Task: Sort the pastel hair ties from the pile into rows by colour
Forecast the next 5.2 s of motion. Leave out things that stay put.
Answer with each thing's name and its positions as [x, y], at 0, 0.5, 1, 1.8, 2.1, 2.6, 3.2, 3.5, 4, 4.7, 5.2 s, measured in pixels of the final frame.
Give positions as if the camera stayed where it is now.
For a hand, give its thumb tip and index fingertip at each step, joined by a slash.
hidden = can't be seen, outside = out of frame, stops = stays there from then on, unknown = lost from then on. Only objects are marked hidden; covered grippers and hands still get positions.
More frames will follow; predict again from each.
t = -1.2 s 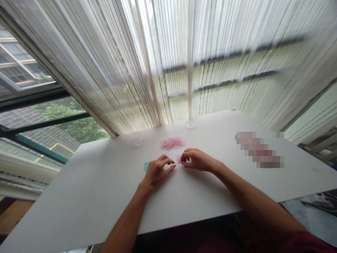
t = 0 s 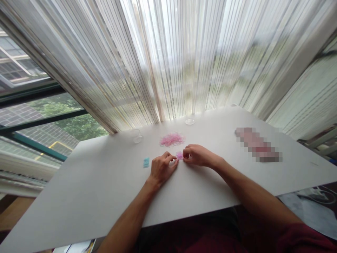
pink hair tie: hidden hidden hidden hidden hidden hidden [171, 137] [170, 137] [174, 134] [183, 136] [175, 135]
left hand: [177, 160]/[176, 160] [178, 160]/[176, 161] [162, 142]/[162, 142] [159, 136]/[159, 137] [160, 136]/[160, 136] [160, 140]/[163, 137] [170, 141]/[172, 139] [168, 138]/[169, 139] [174, 136]/[174, 136] [181, 136]/[183, 136] [174, 136]/[175, 136]
right hand: [185, 159]/[186, 161] [184, 158]/[185, 160] [188, 142]/[186, 142] [180, 163]/[176, 150] [179, 161]/[177, 150] [182, 148]/[181, 145] [190, 135]/[188, 136] [190, 136]/[189, 137] [189, 136]/[188, 137] [187, 138]/[186, 139] [187, 139]/[187, 139]

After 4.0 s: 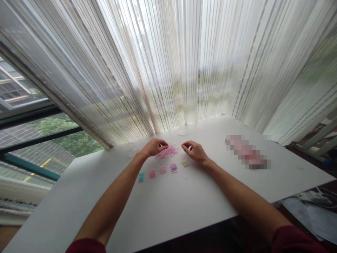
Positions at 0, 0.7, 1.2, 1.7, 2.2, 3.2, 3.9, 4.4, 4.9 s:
pink hair tie: [168, 146] [177, 147] [169, 146] [172, 157] [168, 166] [167, 169] [167, 170] [165, 170] [152, 174]
left hand: [168, 148]/[168, 148] [175, 148]/[177, 148] [168, 147]/[169, 147] [168, 158]/[170, 154] [167, 169]/[167, 165] [166, 172]/[166, 169] [164, 172]/[165, 173] [162, 172]/[162, 173] [151, 174]/[152, 174]
right hand: [182, 147]/[181, 148] [180, 149]/[180, 150] [181, 150]/[181, 150] [175, 157]/[175, 158] [168, 167]/[167, 166] [168, 172]/[168, 170] [170, 170]/[171, 171] [171, 170]/[170, 171] [173, 167]/[172, 169]

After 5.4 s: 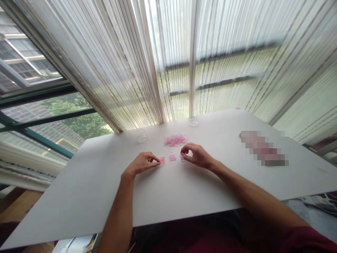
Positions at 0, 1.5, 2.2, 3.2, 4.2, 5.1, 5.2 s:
pale yellow hair tie: hidden hidden hidden hidden [162, 138] [176, 154] [176, 155]
left hand: [160, 163]/[160, 163] [161, 158]/[160, 159] [169, 142]/[170, 141] [160, 137]/[164, 135] [160, 140]/[162, 140] [175, 157]/[176, 155] [175, 157]/[177, 155]
right hand: [184, 155]/[183, 156] [190, 145]/[189, 146] [195, 137]/[194, 139] [194, 138]/[193, 140] [194, 138]/[193, 140] [179, 155]/[178, 156] [179, 155]/[179, 156]

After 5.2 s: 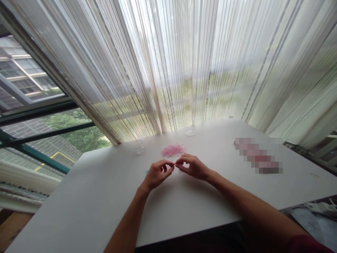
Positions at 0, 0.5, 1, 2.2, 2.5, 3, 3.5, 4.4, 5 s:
pale yellow hair tie: [174, 165] [175, 165] [175, 166] [174, 168] [173, 169] [155, 169] [157, 170] [193, 168] [193, 167]
left hand: [173, 168]/[175, 166] [172, 167]/[173, 167] [174, 169]/[176, 167] [172, 171]/[173, 170] [171, 171]/[171, 171] [155, 169]/[154, 170] [157, 170]/[157, 170] [191, 168]/[192, 168] [173, 161]/[174, 160]
right hand: [177, 166]/[177, 167] [178, 166]/[178, 167] [178, 168]/[177, 169] [179, 169]/[178, 171] [178, 170]/[178, 171] [180, 165]/[179, 167] [192, 145]/[191, 148] [190, 150]/[188, 152] [195, 161]/[189, 157]

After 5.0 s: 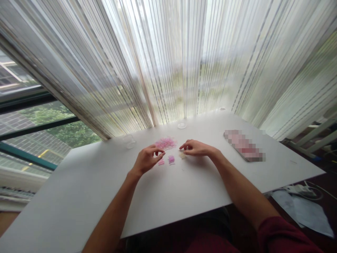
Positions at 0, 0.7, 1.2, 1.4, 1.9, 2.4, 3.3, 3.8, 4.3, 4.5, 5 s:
light pink hair tie: hidden hidden hidden hidden hidden hidden hidden [154, 140] [160, 138] [164, 147] [167, 155]
left hand: [164, 154]/[164, 153] [179, 165]/[179, 163] [185, 160]/[186, 161] [183, 160]/[183, 161] [172, 152]/[172, 153] [146, 144]/[146, 144] [153, 140]/[155, 140] [152, 140]/[153, 141] [159, 139]/[159, 139] [163, 147]/[163, 148] [165, 156]/[165, 156]
right hand: [186, 154]/[180, 150] [181, 150]/[179, 154] [182, 150]/[180, 154] [183, 151]/[180, 155] [183, 159]/[180, 155] [183, 158]/[181, 154] [181, 144]/[179, 146] [181, 144]/[180, 147] [180, 143]/[178, 144] [173, 150]/[172, 147] [171, 157]/[170, 157]

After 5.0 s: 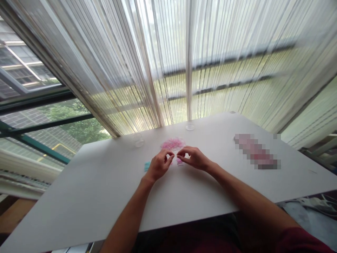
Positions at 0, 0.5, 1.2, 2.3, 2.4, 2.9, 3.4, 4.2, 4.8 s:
right hand: [179, 158]/[178, 158] [178, 158]/[178, 159] [179, 159]/[178, 159] [180, 158]/[178, 158] [180, 158]/[179, 158] [180, 159]/[178, 158] [179, 158]/[178, 159] [179, 159]/[177, 157] [186, 148]/[186, 149]

